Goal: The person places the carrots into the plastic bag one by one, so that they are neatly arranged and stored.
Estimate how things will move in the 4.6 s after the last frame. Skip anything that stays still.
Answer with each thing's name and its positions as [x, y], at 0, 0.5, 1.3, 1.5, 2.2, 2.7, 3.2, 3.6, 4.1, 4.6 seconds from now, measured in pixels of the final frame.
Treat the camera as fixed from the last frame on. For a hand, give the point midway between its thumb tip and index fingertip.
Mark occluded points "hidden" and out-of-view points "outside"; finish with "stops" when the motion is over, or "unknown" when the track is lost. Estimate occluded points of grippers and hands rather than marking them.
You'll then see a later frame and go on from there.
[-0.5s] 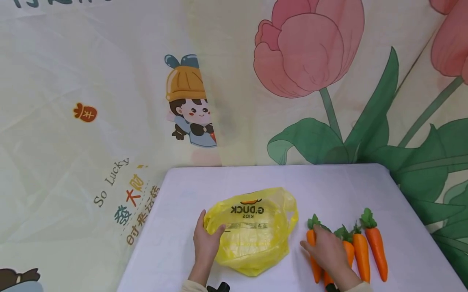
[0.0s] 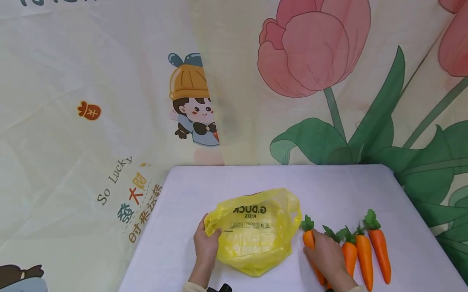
orange toy carrot: [311, 246] [313, 255] [270, 257] [257, 231] [242, 231] [242, 234] [245, 228] [238, 226] [242, 230] [245, 230]
yellow plastic bag: [254, 231] [255, 231] [258, 230] [260, 230] [262, 231] stops
left hand: [201, 219] [203, 220] [208, 221] [210, 222] [213, 217] [215, 218] [217, 218] [217, 219] [215, 216] [216, 212]
right hand: [296, 238] [295, 244] [255, 243] [245, 219] [230, 221] [228, 225] [235, 216] [232, 219] [232, 227] [258, 234]

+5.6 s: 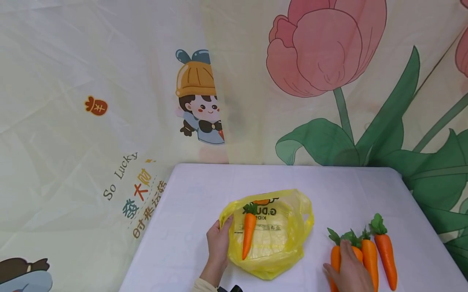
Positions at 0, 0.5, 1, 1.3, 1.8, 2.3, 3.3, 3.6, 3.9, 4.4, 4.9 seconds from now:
orange toy carrot: [336, 260] [333, 262] [328, 271] [312, 271] [283, 260] [258, 229] [258, 233] [259, 236] [261, 236] [263, 229] [257, 229]
right hand: [320, 253] [321, 261] [312, 268] [295, 265] [268, 247] [245, 217] [243, 223] [244, 228] [249, 226] [253, 221] [249, 226]

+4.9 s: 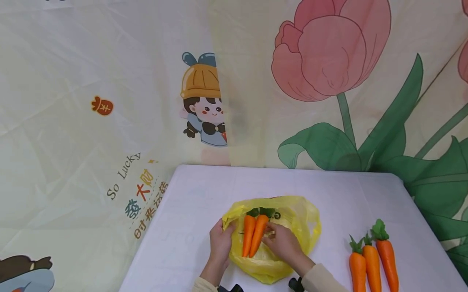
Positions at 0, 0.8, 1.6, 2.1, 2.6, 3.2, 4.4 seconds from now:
orange toy carrot: [358, 270] [358, 270] [358, 270] [358, 270] [353, 270] [321, 291] [265, 224]
right hand: [251, 228] [304, 248] [347, 255] [339, 268] [334, 272] [303, 290] [254, 212]

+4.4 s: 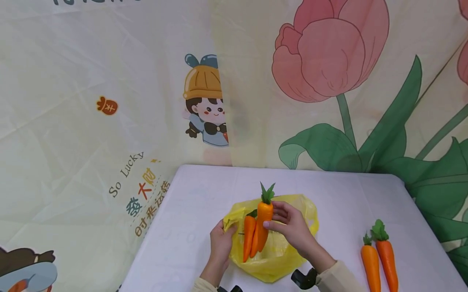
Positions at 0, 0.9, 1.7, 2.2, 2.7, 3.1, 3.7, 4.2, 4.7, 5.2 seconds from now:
orange toy carrot: [264, 221] [269, 234] [274, 232] [268, 232] stops
orange toy carrot: [371, 265] [371, 265] [371, 265] [371, 265] [371, 265] [371, 265] [371, 265] [371, 265] [370, 259] [358, 262]
right hand: [254, 210] [256, 226] [263, 225] [259, 227] [258, 226] [276, 241] [340, 250] [352, 253] [349, 261] [344, 263]

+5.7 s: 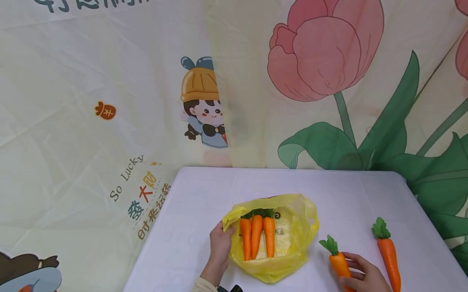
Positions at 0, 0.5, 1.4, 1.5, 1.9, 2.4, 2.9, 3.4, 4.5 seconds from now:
orange toy carrot: [341, 269] [321, 262] [275, 223] [274, 224] [279, 231] [280, 232] [281, 230] [279, 233] [278, 235]
right hand: [325, 265] [305, 250] [265, 210] [264, 213] [265, 223] [268, 225] [270, 228] [269, 228] [388, 243]

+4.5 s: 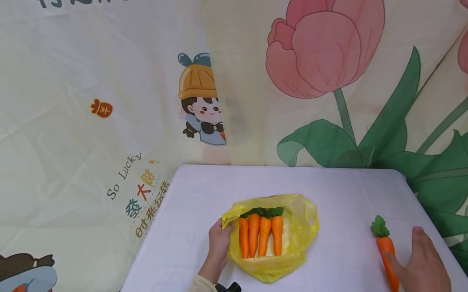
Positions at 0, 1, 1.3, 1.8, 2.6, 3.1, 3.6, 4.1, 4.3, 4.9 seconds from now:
dark orange toy carrot: [387, 256] [386, 256] [383, 258] [357, 258] [300, 254] [275, 229] [276, 230] [283, 234] [285, 234] [288, 232]
right hand: [387, 243] [373, 256] [369, 259] [338, 253] [284, 241] [264, 216] [263, 220] [269, 227] [273, 228] [277, 226]

